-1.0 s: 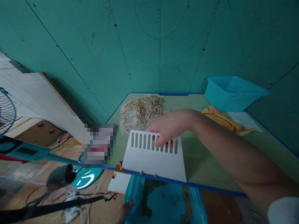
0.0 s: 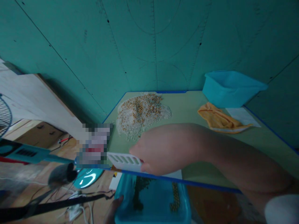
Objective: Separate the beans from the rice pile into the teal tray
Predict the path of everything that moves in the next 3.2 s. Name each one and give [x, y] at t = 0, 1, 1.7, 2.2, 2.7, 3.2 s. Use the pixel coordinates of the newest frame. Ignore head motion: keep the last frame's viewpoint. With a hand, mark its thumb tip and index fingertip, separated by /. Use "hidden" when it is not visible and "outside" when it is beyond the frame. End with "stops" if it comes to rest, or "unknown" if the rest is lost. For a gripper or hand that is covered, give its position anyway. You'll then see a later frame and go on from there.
white slotted plastic scraper: [140, 167] [160, 121] [159, 124] [159, 127] [158, 128] [156, 130]
right hand: [145, 169]/[152, 168] [159, 118]/[162, 121] [157, 121]/[160, 123] [157, 123]/[159, 125] [156, 124]/[158, 126] [154, 126]/[157, 130]

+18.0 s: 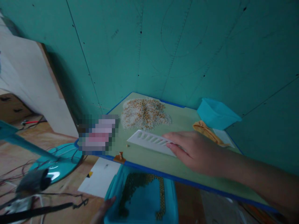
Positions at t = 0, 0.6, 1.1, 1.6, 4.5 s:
white slotted plastic scraper: [157, 144] [146, 169] [156, 159] [179, 160] [170, 113]
teal tray holding beans: hidden [137, 198] [140, 199] outside [148, 219]
right hand: [170, 147]/[162, 142] [168, 179]/[154, 175] [174, 163]/[166, 162] [192, 164]/[185, 156] [175, 110]/[176, 110]

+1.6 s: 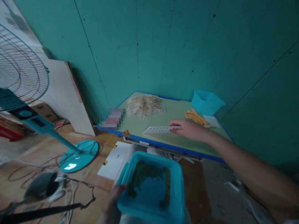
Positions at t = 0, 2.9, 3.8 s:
white slotted plastic scraper: [164, 129] [159, 101] [161, 102]
teal tray holding beans: [152, 187] [146, 172] [149, 172]
left hand: [124, 181]/[129, 176] [125, 164]/[125, 166] [125, 164]/[128, 164]
right hand: [171, 130]/[169, 128] [162, 98]/[164, 99] [163, 99]/[164, 99]

